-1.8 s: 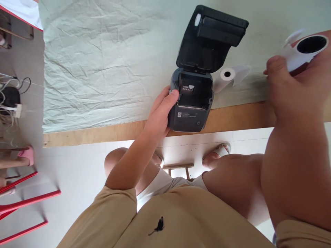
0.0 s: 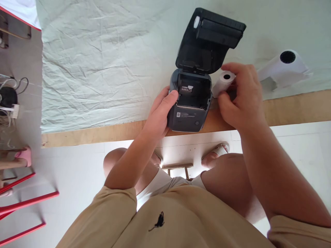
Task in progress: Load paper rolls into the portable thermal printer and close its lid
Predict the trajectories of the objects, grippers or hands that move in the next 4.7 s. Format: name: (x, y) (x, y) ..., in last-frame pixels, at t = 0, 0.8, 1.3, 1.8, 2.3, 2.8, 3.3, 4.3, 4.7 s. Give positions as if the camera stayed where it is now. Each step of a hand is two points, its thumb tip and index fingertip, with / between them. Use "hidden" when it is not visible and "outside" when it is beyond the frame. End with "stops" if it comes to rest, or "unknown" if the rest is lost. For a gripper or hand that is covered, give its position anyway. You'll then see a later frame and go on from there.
thick paper roll with narrow core: (222, 82) (197, 89) (192, 101) hidden hidden hidden hidden hidden hidden
left hand: (178, 86)/(183, 94) (183, 88)/(185, 87) (190, 106)/(180, 78) (187, 98)/(179, 83) (190, 94)/(181, 89) (186, 98)/(183, 90) (188, 95)/(187, 93) (184, 95)/(184, 87) (166, 82)/(180, 88)
right hand: (216, 96)/(214, 70) (204, 93)/(199, 89) (215, 99)/(220, 73) (201, 100)/(203, 65) (198, 105)/(202, 72) (195, 106)/(197, 75) (200, 92)/(198, 80) (194, 108)/(198, 77) (193, 111)/(199, 75)

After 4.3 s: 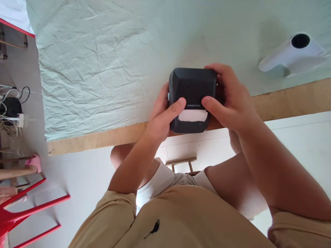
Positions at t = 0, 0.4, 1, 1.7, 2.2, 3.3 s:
thick paper roll with narrow core: hidden hidden (194, 96) (278, 46) (229, 66) (229, 66)
left hand: (187, 91)/(185, 82) (166, 79)/(181, 85) (177, 82)/(187, 87) (176, 84)/(187, 86) (173, 84)/(183, 87) (173, 89)/(183, 84)
right hand: (197, 105)/(200, 71) (197, 108)/(200, 68) (213, 76)/(215, 77) (273, 42)/(241, 42) (222, 74)/(236, 41) unknown

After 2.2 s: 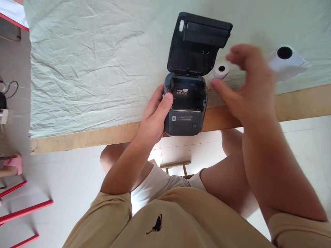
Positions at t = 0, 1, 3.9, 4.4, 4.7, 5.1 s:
thin paper roll with wide black core: (280, 62) hidden hidden hidden hidden (187, 99)
left hand: (169, 85)/(179, 89) (168, 89)/(179, 87) (182, 106)/(181, 88) (147, 84)/(174, 101) (146, 85)/(175, 99) (163, 90)/(182, 95)

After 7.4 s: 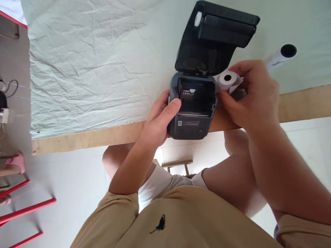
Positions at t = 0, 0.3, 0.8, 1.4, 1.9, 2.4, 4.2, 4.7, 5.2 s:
thin paper roll with wide black core: (278, 59) (278, 59) (278, 59) (278, 59) (278, 59) (278, 59) (271, 68) (272, 70) (207, 88)
thick paper roll with narrow core: (226, 81) (254, 77) (191, 109) hidden hidden hidden (228, 76) stops
left hand: (181, 90)/(188, 93) (181, 90)/(188, 94) (182, 101)/(186, 94) (193, 118)/(180, 80) (191, 102)/(189, 87) (145, 85)/(176, 98) (181, 87)/(187, 94) (178, 88)/(187, 93) (185, 89)/(187, 91)
right hand: (214, 90)/(221, 72) (225, 93)/(239, 52) (195, 114)/(196, 121) (210, 105)/(212, 61) (195, 109)/(198, 72) (196, 113)/(204, 71) (243, 81)/(263, 40) (248, 74)/(258, 51) (198, 96)/(196, 79)

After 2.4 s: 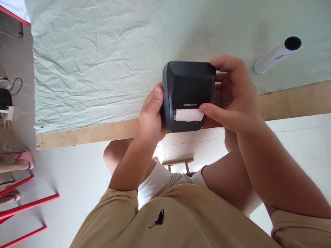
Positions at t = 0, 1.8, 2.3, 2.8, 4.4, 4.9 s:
thin paper roll with wide black core: (277, 56) (275, 59) (276, 63) (208, 81) hidden (193, 91)
left hand: (146, 78)/(177, 93) (181, 80)/(188, 88) (178, 80)/(188, 87) (185, 81)/(188, 85) (156, 75)/(183, 83) (156, 67)/(183, 89)
right hand: (196, 107)/(205, 63) (245, 74)/(266, 30) (250, 68)/(261, 43) (199, 90)/(197, 72) (198, 109)/(217, 64) (229, 78)/(246, 65)

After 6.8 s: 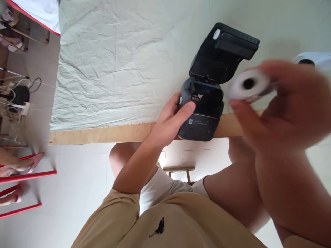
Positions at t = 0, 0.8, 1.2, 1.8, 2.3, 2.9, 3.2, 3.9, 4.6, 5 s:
thin paper roll with wide black core: (305, 63) (305, 63) (305, 63) (305, 63) (305, 63) (305, 63) (305, 63) (286, 74) (277, 79) (277, 84)
thick paper roll with narrow core: (247, 86) (205, 109) (204, 108) (203, 105) (203, 103) (224, 95) (261, 79) (239, 84) stops
left hand: (194, 95)/(196, 99) (206, 118)/(193, 94) (208, 119)/(193, 93) (176, 83)/(192, 89) (180, 86)/(189, 102) (190, 93)/(194, 102) stops
right hand: (218, 105)/(237, 70) (239, 100)/(250, 60) (232, 104)/(234, 69) (213, 110)/(219, 84) (234, 100)/(246, 93) (225, 98)/(218, 82) (243, 82)/(243, 78) unknown

